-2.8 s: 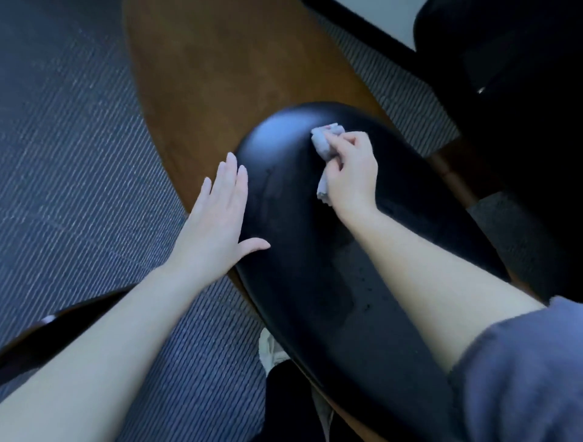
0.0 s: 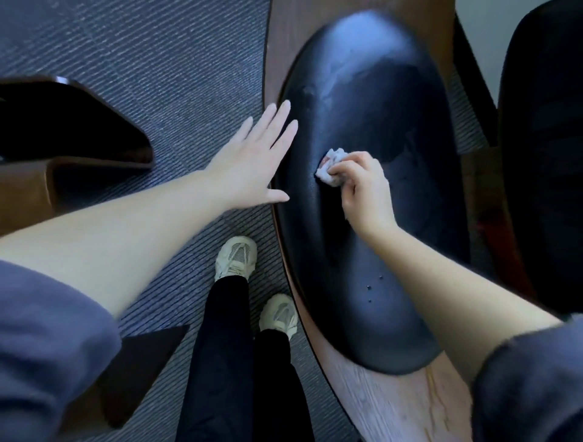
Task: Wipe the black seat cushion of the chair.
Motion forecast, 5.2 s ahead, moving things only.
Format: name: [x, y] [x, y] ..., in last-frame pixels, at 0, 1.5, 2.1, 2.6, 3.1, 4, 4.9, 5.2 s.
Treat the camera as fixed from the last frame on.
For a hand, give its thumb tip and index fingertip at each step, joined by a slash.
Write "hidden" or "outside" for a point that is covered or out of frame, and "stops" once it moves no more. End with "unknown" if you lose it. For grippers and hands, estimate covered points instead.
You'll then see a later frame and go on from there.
small crumpled grey cloth: [332, 168] [426, 149] [416, 135] [439, 180] [451, 164] [433, 192] [452, 191] [436, 104]
left hand: [287, 196]/[293, 118] [352, 164]/[401, 86] [353, 165]/[401, 85] [367, 173]/[420, 106] [369, 178]/[432, 119] [372, 180]/[432, 117] [394, 142]/[431, 94] [402, 73]/[419, 47]
right hand: [352, 182]/[333, 176] [428, 158]/[428, 143] [423, 146]/[419, 133] [447, 189]/[446, 174] [465, 172]/[457, 157] [439, 203]/[427, 192] [456, 202]/[458, 187] [438, 121]/[442, 105]

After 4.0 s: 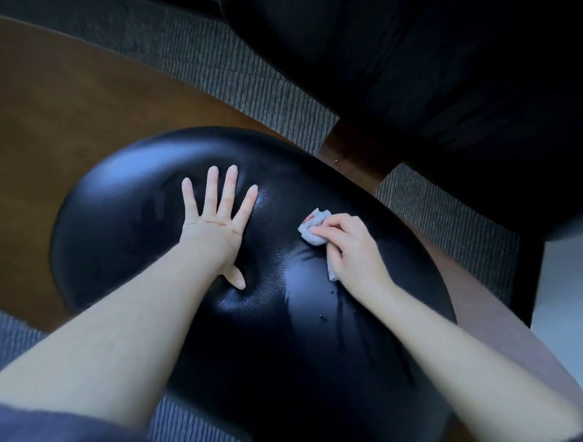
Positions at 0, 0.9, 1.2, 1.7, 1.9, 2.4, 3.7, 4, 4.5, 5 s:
small crumpled grey cloth: [316, 232] [337, 205] [238, 158] [196, 169] [253, 154] [136, 190] [212, 286] [238, 232] [198, 316] [111, 260]
left hand: [249, 288]/[242, 180] [228, 246]/[216, 168] [167, 190]/[159, 147] [156, 184]/[151, 140] [110, 194]/[97, 145] [65, 214]/[62, 170] [166, 301]/[118, 236] [167, 312]/[134, 249] [168, 399]/[155, 330] [166, 367]/[67, 326]
right hand: [330, 240]/[312, 235] [348, 214]/[339, 194] [254, 171]/[244, 151] [216, 187]/[197, 171] [269, 174]/[258, 153] [163, 212]/[136, 198] [244, 293]/[217, 298] [260, 243]/[236, 236] [228, 321]/[203, 326] [150, 270]/[118, 268]

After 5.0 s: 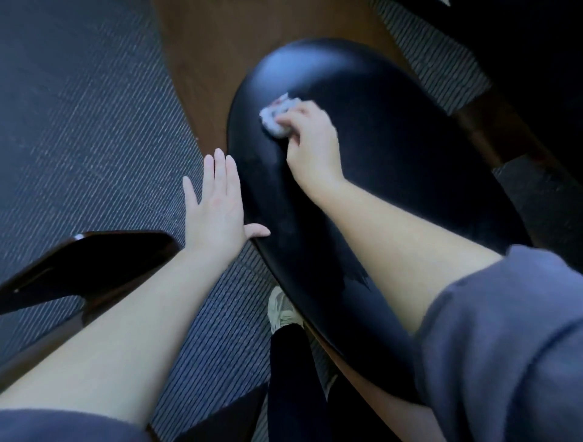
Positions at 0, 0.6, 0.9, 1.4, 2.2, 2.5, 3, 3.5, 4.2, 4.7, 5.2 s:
small crumpled grey cloth: [278, 118] [252, 189] [247, 123] [305, 211] [348, 290] [424, 212] [479, 170] [507, 200] [501, 211] [494, 219] [397, 264]
left hand: [270, 229]/[224, 156] [263, 243]/[220, 172] [263, 243]/[220, 178] [264, 256]/[249, 195] [309, 269]/[319, 203] [362, 248]/[380, 184] [397, 242]/[438, 168] [396, 244]/[437, 163] [397, 244]/[438, 164] [402, 242]/[440, 168] [356, 264]/[378, 211]
right hand: [300, 140]/[277, 128] [275, 195]/[255, 200] [276, 133]/[252, 128] [333, 220]/[305, 214] [376, 304]/[357, 302] [442, 231]/[426, 220] [492, 189]/[477, 173] [529, 210]/[506, 201] [519, 231]/[502, 217] [508, 242]/[487, 227] [411, 284]/[388, 273]

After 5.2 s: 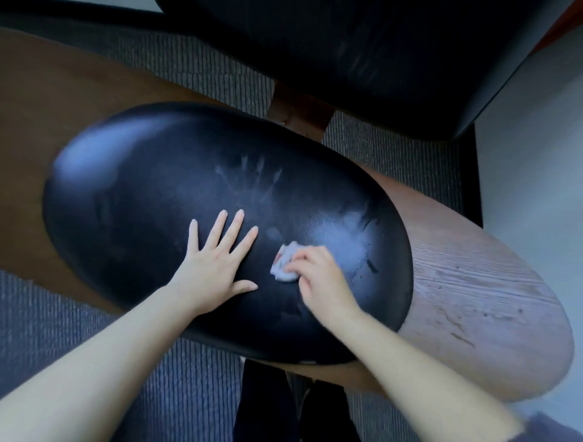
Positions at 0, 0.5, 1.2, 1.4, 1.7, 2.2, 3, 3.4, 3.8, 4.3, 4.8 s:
small crumpled grey cloth: [286, 262] [288, 344] [205, 342] [263, 363] [282, 340] [350, 290] [359, 199] [350, 164] [387, 199] [379, 255] [364, 272]
left hand: [257, 284]/[250, 228] [220, 307]/[195, 254] [183, 313]/[166, 276] [184, 313]/[166, 277] [236, 327]/[223, 288] [286, 295]/[276, 254] [283, 274]/[266, 200] [315, 265]/[320, 190] [317, 263]/[320, 190] [316, 260]/[306, 212] [289, 300]/[286, 249]
right hand: [305, 271]/[285, 273] [303, 344]/[295, 352] [223, 342]/[218, 352] [270, 363]/[273, 373] [303, 342]/[291, 347] [370, 296]/[352, 297] [375, 209]/[355, 206] [366, 171]/[348, 162] [407, 215]/[388, 206] [395, 264]/[375, 265] [384, 281]/[364, 279]

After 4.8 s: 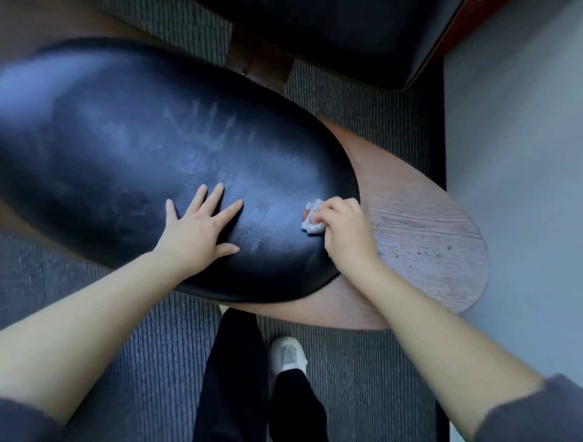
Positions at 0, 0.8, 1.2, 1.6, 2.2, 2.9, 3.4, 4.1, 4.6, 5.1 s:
small crumpled grey cloth: [313, 217] [253, 295] [265, 311] [306, 293] [352, 220] [342, 148] [296, 125] [273, 142] [173, 137] [187, 126]
left hand: [241, 244]/[238, 195] [179, 277]/[161, 241] [183, 277]/[158, 244] [214, 283]/[183, 251] [284, 261]/[256, 214] [261, 200]/[225, 134] [263, 202]/[233, 131] [199, 220]/[136, 165] [178, 201]/[102, 154] [176, 199]/[98, 154]
right hand: [332, 225]/[313, 224] [266, 300]/[260, 300] [271, 311]/[274, 315] [319, 303]/[319, 307] [372, 219]/[352, 204] [353, 138]/[344, 134] [312, 133]/[298, 128] [291, 154]/[271, 151] [201, 147]/[173, 147] [210, 131]/[190, 136]

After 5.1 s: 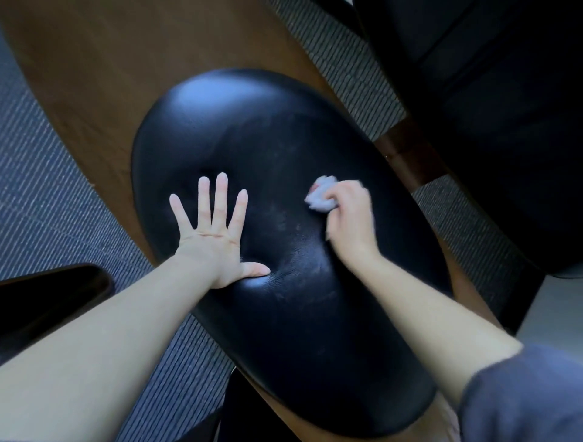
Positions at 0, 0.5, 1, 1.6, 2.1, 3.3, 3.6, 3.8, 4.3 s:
small crumpled grey cloth: [322, 195] [316, 152] [307, 204] [250, 303] [357, 373] [278, 356] [176, 226] [162, 222] [182, 165]
left hand: [275, 261]/[234, 186] [273, 263]/[236, 187] [221, 283]/[191, 199] [216, 318]/[182, 233] [306, 386]/[314, 314] [232, 317]/[191, 241] [197, 302]/[136, 226] [186, 296]/[131, 224] [186, 295]/[136, 224]
right hand: [340, 211]/[320, 206] [335, 171]/[314, 159] [322, 224]/[303, 205] [275, 315]/[256, 313] [384, 390]/[363, 386] [298, 355]/[281, 362] [194, 228]/[185, 230] [184, 227]/[177, 231] [209, 175]/[189, 174]

